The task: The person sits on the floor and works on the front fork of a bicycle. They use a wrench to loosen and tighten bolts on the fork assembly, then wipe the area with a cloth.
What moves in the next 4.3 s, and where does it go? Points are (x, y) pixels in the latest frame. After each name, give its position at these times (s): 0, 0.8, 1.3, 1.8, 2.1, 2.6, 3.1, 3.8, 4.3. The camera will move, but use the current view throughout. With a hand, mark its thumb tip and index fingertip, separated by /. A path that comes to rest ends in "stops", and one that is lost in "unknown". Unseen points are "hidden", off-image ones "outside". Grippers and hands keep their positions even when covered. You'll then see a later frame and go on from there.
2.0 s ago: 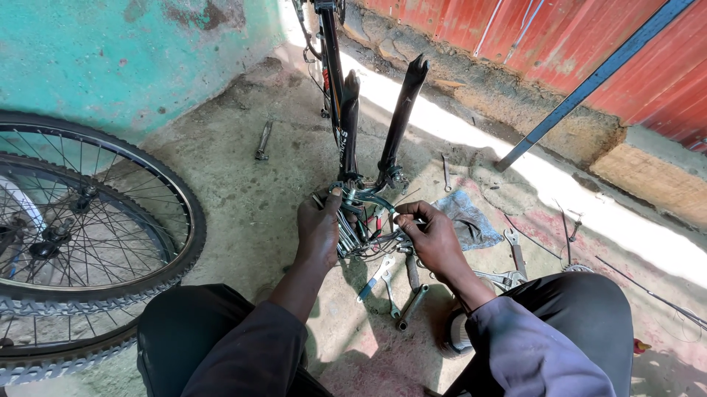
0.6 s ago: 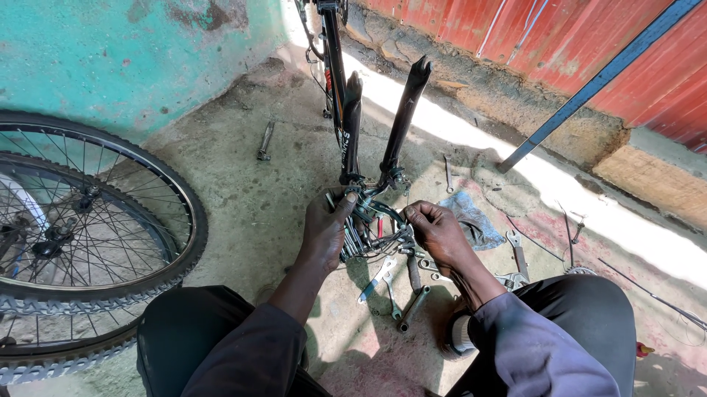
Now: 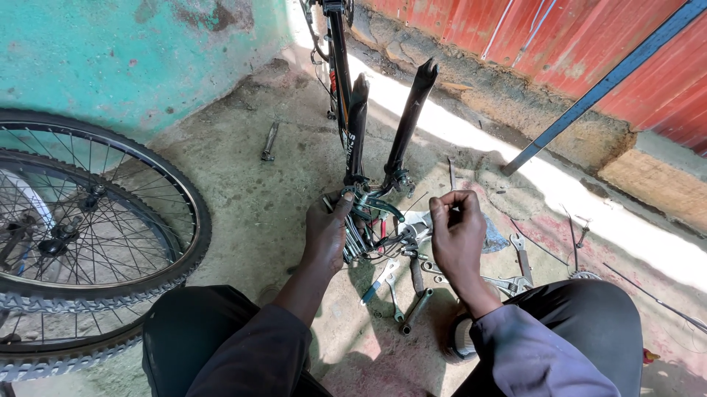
dark green curved brake arm: (379, 205) (386, 213) (387, 212) (388, 212) (389, 214) (381, 217) (394, 223) (398, 233) (396, 233)
hex key set: (353, 239) (364, 247) (361, 247) (361, 243) (365, 245) (365, 247) (368, 255) stops
left hand: (348, 194)/(354, 195) (365, 201)/(364, 202) (360, 198)/(359, 200) (366, 198)/(365, 197) (370, 200)/(370, 198) (369, 206)/(366, 202) (389, 223)/(395, 212) (393, 238)/(394, 220) (394, 235)/(390, 216)
right hand: (437, 198)/(440, 204) (379, 245)/(391, 250) (391, 250)/(405, 258) (411, 227)/(411, 222) (394, 236)/(385, 222) (391, 243)/(410, 256) (414, 235)/(407, 240) (405, 230)/(409, 236) (406, 225)/(402, 228)

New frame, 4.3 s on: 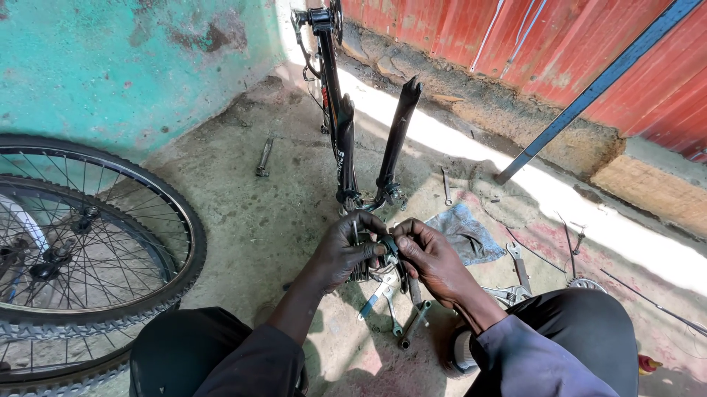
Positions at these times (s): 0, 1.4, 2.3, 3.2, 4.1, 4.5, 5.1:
dark green curved brake arm: (389, 245) (367, 240) (331, 224) (340, 226) (338, 229) (369, 245) (372, 265)
hex key set: (360, 269) hidden (310, 219) hidden hidden hidden hidden
left hand: (387, 247)/(382, 228) (374, 252)/(364, 238) (335, 226)/(332, 217) (343, 232)/(339, 222) (343, 238)/(339, 227) (368, 257)/(373, 241) (382, 277)/(374, 269)
right hand: (398, 237)/(394, 240) (379, 243)/(378, 251) (373, 295)/(367, 282) (371, 260)/(374, 256) (364, 210)/(360, 202) (377, 230)/(371, 217) (382, 247)/(378, 253)

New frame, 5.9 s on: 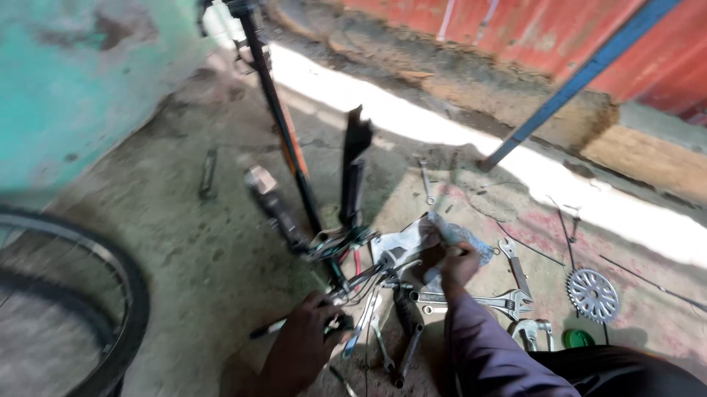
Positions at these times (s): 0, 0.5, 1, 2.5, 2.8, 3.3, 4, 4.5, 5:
dark green curved brake arm: (338, 324) (319, 315) (320, 309) (316, 304) (318, 309) (319, 320) (256, 316) (257, 308) (254, 305)
stained blue-grey cloth: (455, 240) (340, 306) (307, 266) (265, 278) (314, 264) (299, 279) (294, 317) (315, 279) (299, 298)
black bicycle frame with front fork: (282, 213) (282, 213) (304, 195) (310, 183) (305, 199) (308, 189) (288, 220) (315, 194) (302, 206)
left hand: (345, 338)/(345, 322) (314, 331)/(314, 314) (309, 322)/(300, 312) (304, 311)/(302, 289) (309, 314)/(307, 309) (316, 319)/(308, 305) (263, 322)/(249, 301) (265, 316)/(249, 292) (264, 318)/(249, 294)
right hand: (457, 250)/(459, 246) (358, 257)/(362, 251) (339, 245)/(338, 240) (337, 233)/(340, 237) (327, 244)/(337, 245) (347, 249)/(339, 251) (333, 271)/(328, 254) (335, 232)/(335, 238) (316, 244)/(316, 239)

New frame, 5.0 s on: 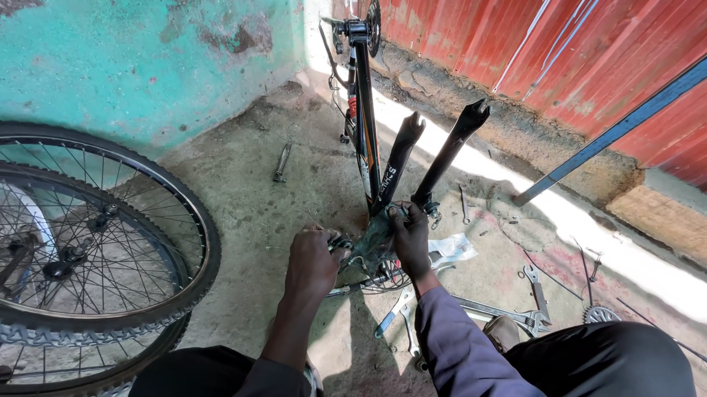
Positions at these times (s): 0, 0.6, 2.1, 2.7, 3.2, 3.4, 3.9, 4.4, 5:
dark green curved brake arm: (339, 241) (343, 246) (351, 250) (351, 249) (354, 248) (354, 246) (357, 243) (386, 254) (394, 256)
stained blue-grey cloth: (373, 243) (397, 240) (427, 200) (436, 213) (432, 193) (415, 193) (446, 252) (404, 355) (404, 355)
left hand: (347, 251)/(335, 234) (347, 247)/(337, 230) (360, 257)/(348, 242) (362, 259)/(349, 241) (361, 253)/(348, 238) (358, 251)/(347, 235) (363, 253)/(355, 241) (385, 261)/(378, 242) (391, 262)/(390, 249)
right hand: (388, 209)/(386, 207) (420, 207)/(415, 208) (416, 215)/(412, 213) (440, 193)/(437, 192) (407, 213)/(405, 205) (417, 213)/(408, 197) (443, 264)/(434, 279) (397, 265)/(396, 246) (401, 266)/(401, 254)

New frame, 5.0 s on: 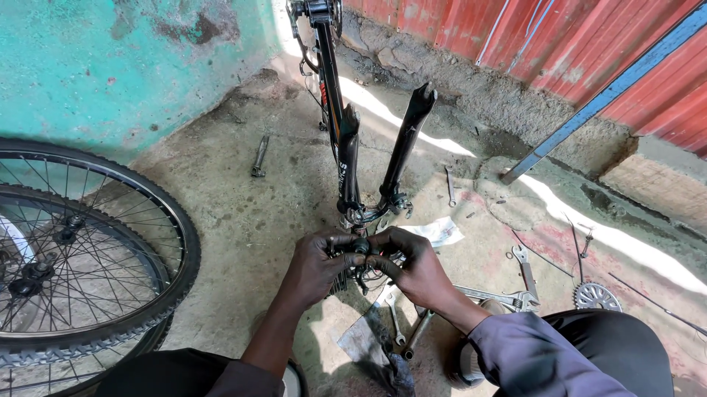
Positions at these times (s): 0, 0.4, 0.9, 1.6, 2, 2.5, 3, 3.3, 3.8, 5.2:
dark green curved brake arm: (360, 251) (360, 260) (361, 258) (360, 257) (362, 257) (369, 258) (370, 257) (372, 256) (366, 257) (377, 262)
hex key set: (339, 281) (339, 287) (338, 283) (337, 282) (341, 282) (346, 284) (351, 283) (352, 281) (350, 277) (354, 287)
left hand: (359, 258)/(359, 244) (359, 257)/(361, 248) (350, 244)/(352, 241) (349, 244)/(349, 240) (357, 245)/(358, 239) (361, 247)/(362, 241) (369, 251)/(365, 241) (361, 243)/(360, 238) (366, 241)/(364, 236) (375, 258)/(376, 247)
right hand: (366, 262)/(366, 250) (372, 260)/(366, 249) (369, 263)/(368, 251) (371, 259)/(369, 252) (363, 264)/(367, 244) (365, 255)/(369, 245) (368, 244)/(369, 242) (373, 236)/(372, 240) (372, 235)/(370, 240) (383, 248)/(380, 244)

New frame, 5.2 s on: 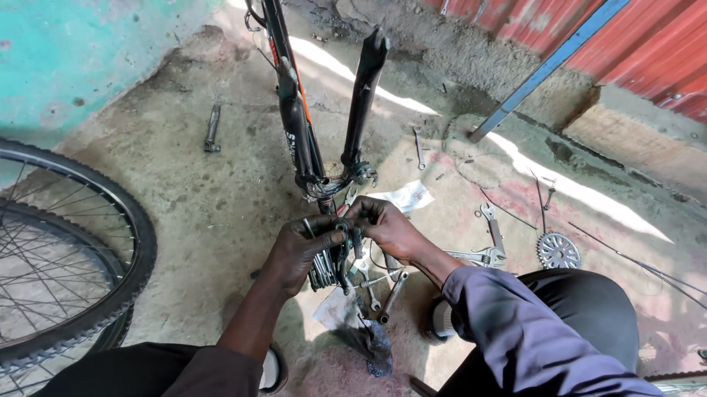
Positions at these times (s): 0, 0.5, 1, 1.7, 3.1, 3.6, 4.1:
dark green curved brake arm: (346, 239) (329, 245) (306, 262) (279, 245) (288, 239) (305, 239) (310, 229)
hex key set: (323, 268) (306, 269) hidden hidden hidden (284, 269) (294, 259)
left hand: (342, 236)/(343, 224) (327, 231)/(324, 224) (314, 254)/(304, 248) (286, 249)/(274, 243) (296, 250)/(290, 235) (305, 225)/(305, 216) (307, 213)/(304, 202)
right hand: (351, 224)/(348, 219) (407, 170)/(412, 174) (413, 249)/(412, 250) (320, 258)/(319, 257) (301, 225)/(305, 224) (350, 203)/(354, 208) (331, 221)/(325, 222)

